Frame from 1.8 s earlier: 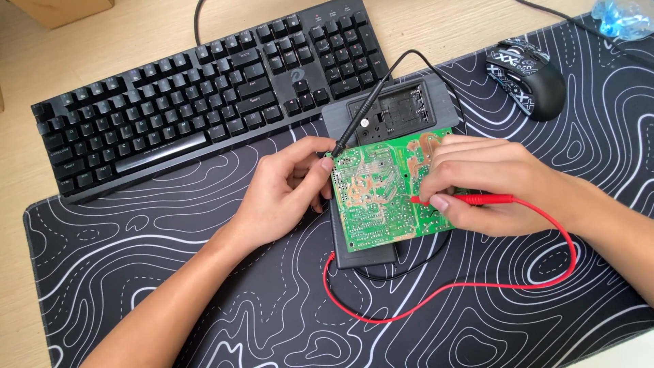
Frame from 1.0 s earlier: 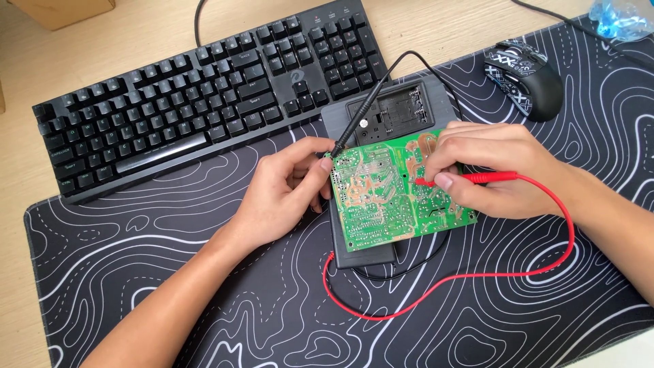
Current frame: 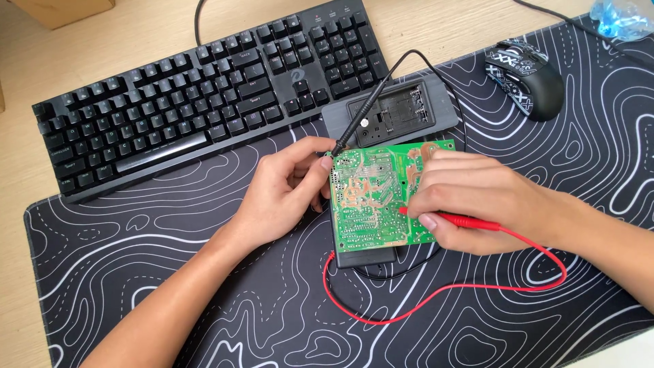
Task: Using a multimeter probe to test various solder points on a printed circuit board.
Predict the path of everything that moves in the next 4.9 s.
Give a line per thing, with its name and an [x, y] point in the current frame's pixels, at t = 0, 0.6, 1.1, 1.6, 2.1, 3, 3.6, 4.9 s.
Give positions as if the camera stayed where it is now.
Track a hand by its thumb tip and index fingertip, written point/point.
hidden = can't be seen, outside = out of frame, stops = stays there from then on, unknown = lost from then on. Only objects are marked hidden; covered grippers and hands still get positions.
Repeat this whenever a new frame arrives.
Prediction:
red multimeter probe: [455, 219] [448, 234] [445, 240] [444, 239] [445, 254] [426, 259] [420, 239] [420, 235]
left hand: [327, 163]/[339, 153] [328, 163]/[340, 154] [327, 163]/[339, 153] [327, 163]/[339, 153] [328, 163]/[340, 153] [328, 163]/[340, 153] [329, 163]/[340, 153] [315, 149]/[337, 135]
right hand: [419, 215]/[412, 220] [419, 232]/[404, 234] [415, 238]/[401, 243] [414, 235]/[402, 242] [411, 249]/[404, 257] [397, 265]/[385, 261] [392, 245]/[379, 242] [396, 237]/[376, 233]

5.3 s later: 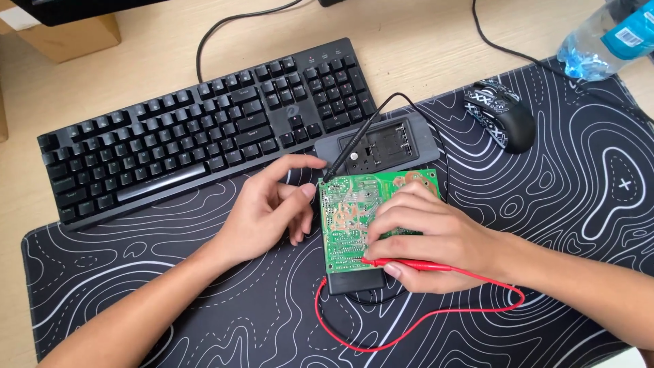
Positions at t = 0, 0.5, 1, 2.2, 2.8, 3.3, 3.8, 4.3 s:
red multimeter probe: [409, 264] [411, 263] [412, 263] [413, 263] [413, 259] [417, 248] [419, 246] [421, 243]
left hand: [311, 188]/[325, 168] [320, 199]/[335, 177] stops
right hand: [385, 264]/[369, 261] [385, 261]/[372, 261] [385, 261]/[374, 261] [385, 261]/[374, 260] [385, 261]/[376, 251] [391, 254]/[378, 249] [393, 253]/[382, 250] [396, 249]/[383, 253]

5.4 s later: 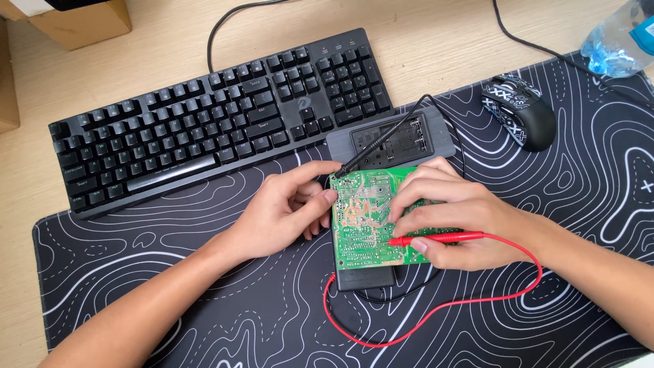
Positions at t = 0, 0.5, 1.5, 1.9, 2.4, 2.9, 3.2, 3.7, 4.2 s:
red multimeter probe: [437, 238] [439, 232] [442, 220] [441, 224] [439, 232] [438, 240] [437, 245] [436, 251] [436, 254]
right hand: [409, 242]/[399, 242] [411, 232]/[400, 232] [414, 218]/[401, 217] [411, 225]/[401, 220] [410, 229]/[399, 227] [409, 236]/[400, 235] [408, 242]/[401, 240] [407, 247]/[402, 245] [406, 249]/[400, 249]

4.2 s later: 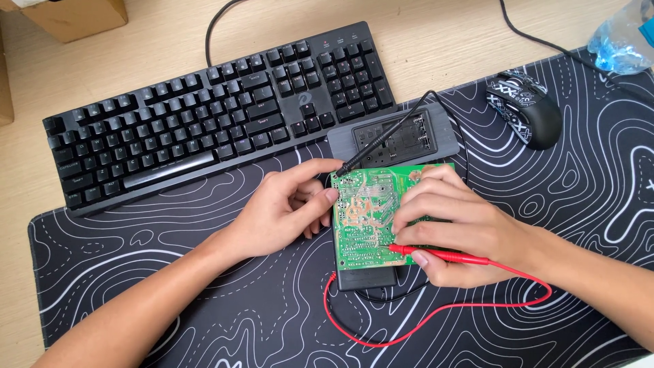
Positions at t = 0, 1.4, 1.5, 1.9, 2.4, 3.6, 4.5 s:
red multimeter probe: [439, 255] [432, 265] [433, 265] [435, 259] [443, 247] [478, 185] [485, 183]
left hand: [334, 195]/[346, 170] [333, 195]/[346, 171] [333, 194]/[346, 171] [333, 195]/[346, 171] [333, 195]/[346, 171] [330, 196]/[343, 170] [329, 189]/[316, 119]
right hand: [409, 249]/[402, 248] [404, 263]/[395, 257] [405, 262]/[396, 258] [406, 255]/[402, 254] [413, 240]/[411, 241] [447, 174]/[443, 187] [457, 173]/[447, 184]

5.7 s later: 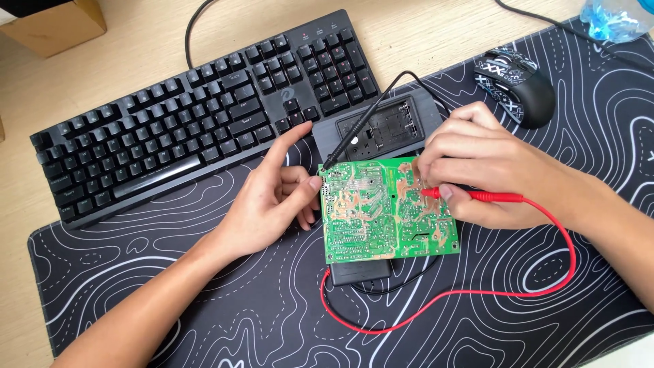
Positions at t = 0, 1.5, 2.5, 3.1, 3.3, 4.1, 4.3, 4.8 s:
red multimeter probe: [474, 195] [479, 204] [487, 220] [479, 240] [474, 245] [471, 256] [464, 264] [457, 266]
left hand: [317, 181]/[312, 126] [328, 201]/[335, 164] stops
right hand: [447, 178]/[436, 193] [431, 202]/[428, 201] [438, 203]/[439, 215] [428, 224]/[435, 232] [424, 229]/[433, 238] [419, 240]/[429, 245] [413, 248]/[417, 251] [406, 254]/[406, 255]

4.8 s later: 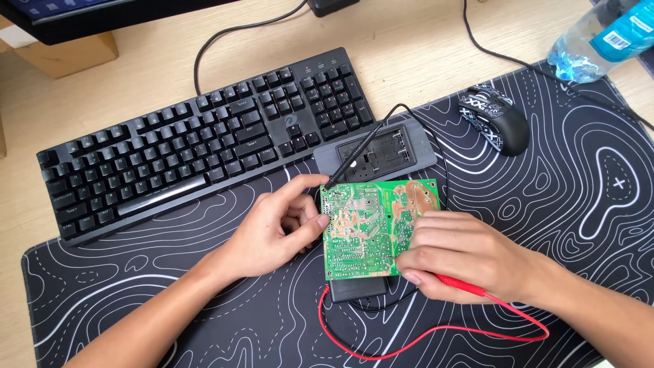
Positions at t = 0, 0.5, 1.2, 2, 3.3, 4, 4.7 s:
red multimeter probe: [450, 281] [428, 283] [416, 274] [422, 260] [425, 241] [422, 244] [418, 253]
right hand: [403, 270]/[403, 271] [395, 292]/[384, 276] [398, 280]/[376, 267] [402, 266]/[388, 253] [407, 247]/[388, 233] [403, 250]/[386, 234] [400, 261]/[381, 241]

